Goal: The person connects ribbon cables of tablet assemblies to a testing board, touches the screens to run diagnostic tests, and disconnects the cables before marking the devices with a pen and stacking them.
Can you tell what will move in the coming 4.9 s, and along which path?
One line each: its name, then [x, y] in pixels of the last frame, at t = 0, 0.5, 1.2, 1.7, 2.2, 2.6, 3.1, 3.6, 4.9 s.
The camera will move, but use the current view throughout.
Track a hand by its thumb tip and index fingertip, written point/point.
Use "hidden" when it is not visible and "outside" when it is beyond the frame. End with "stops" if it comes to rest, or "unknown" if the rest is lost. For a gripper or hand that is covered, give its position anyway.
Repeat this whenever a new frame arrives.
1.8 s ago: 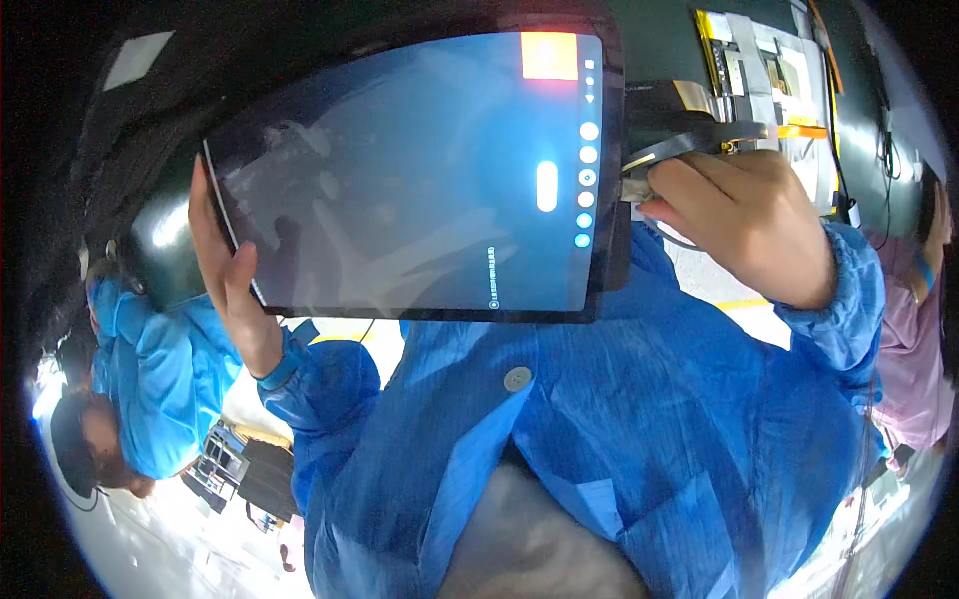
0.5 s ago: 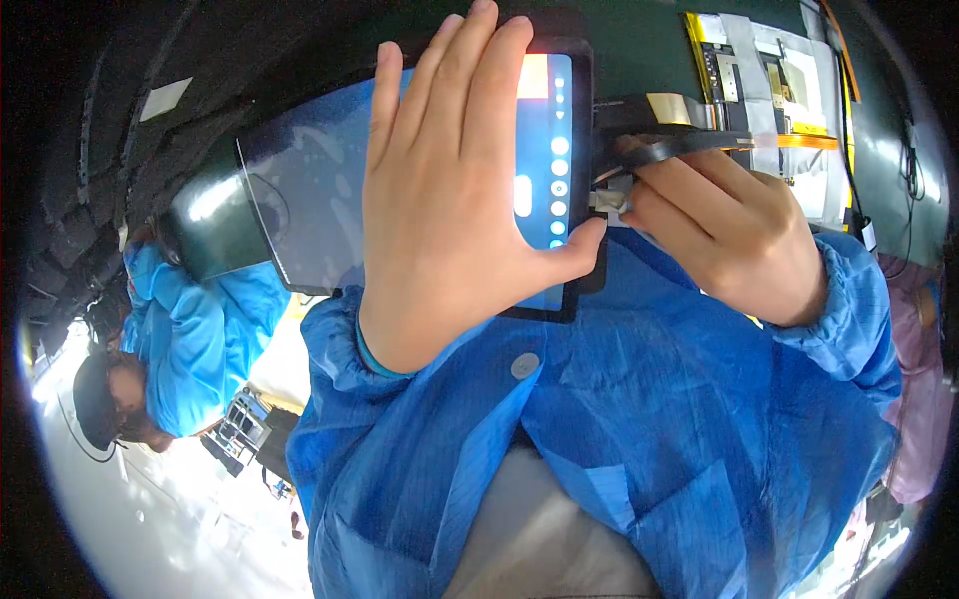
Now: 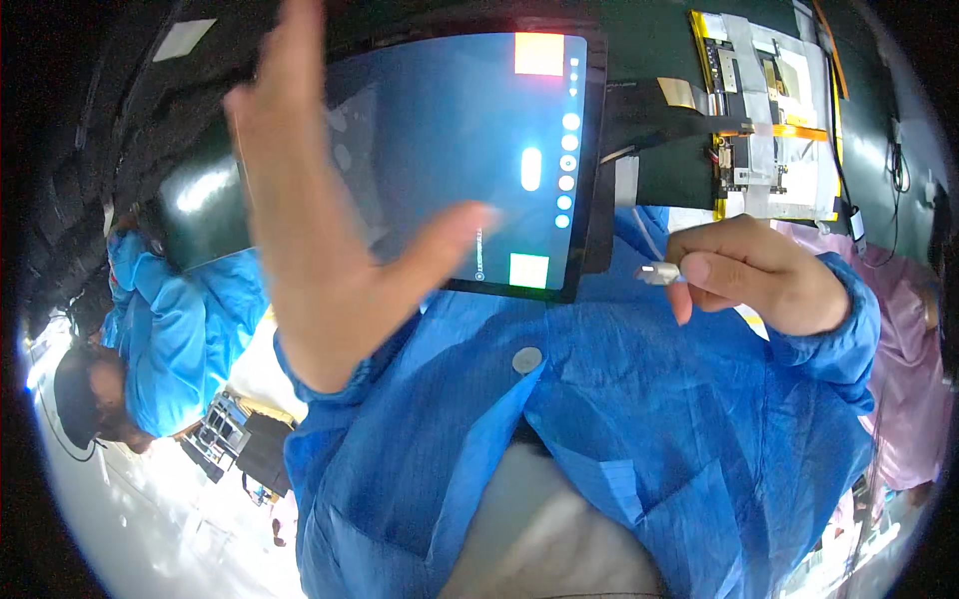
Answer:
small silver USB plug: [659, 274] [635, 171] [633, 177] [631, 176] [629, 182] [632, 176] [808, 293] hidden hidden
left hand: [478, 199]/[326, 2] [237, 182]/[232, 128] [277, 157]/[227, 111] [585, 137]/outside [580, 121]/[532, 1] [599, 181]/[544, 5] [536, 243]/[485, 26] [554, 285]/[625, 221] [762, 132]/[753, 108]
right hand: [674, 268]/[681, 319] [655, 199]/[674, 186] [655, 202]/[663, 182] [656, 204]/[660, 181] [666, 209]/[663, 189] [674, 201]/[658, 182] [788, 287]/[780, 275] [830, 158]/[806, 134] [768, 166]/[752, 136]

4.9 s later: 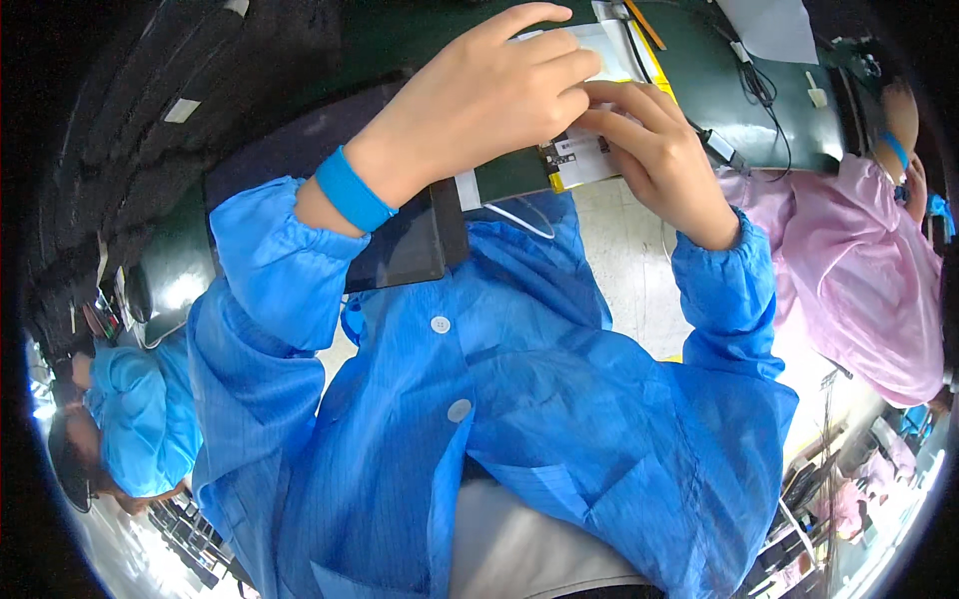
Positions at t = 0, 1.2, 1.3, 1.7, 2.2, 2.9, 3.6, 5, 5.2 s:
black tablet assembly: [330, 195] [319, 211] [318, 212] [315, 209] [182, 293] [326, 209] [332, 219] [331, 235] [330, 231]
red pen: outside outside outside outside outside outside outside [467, 272] [701, 169]
left hand: [562, 103]/[552, 90] [364, 297]/[342, 219] [373, 300]/[348, 218] [358, 288]/[337, 229] [105, 346]/[85, 323] [308, 150]/[337, 108] [224, 288]/[204, 236] [316, 320]/[218, 250] [312, 316]/[217, 250]
right hand: [611, 142]/[575, 118] [506, 236]/[459, 199] [506, 233]/[459, 189] [490, 255]/[439, 190] [553, 103]/[530, 30] [403, 191]/[364, 149] outside [442, 243]/[447, 231] [656, 109]/[664, 125]

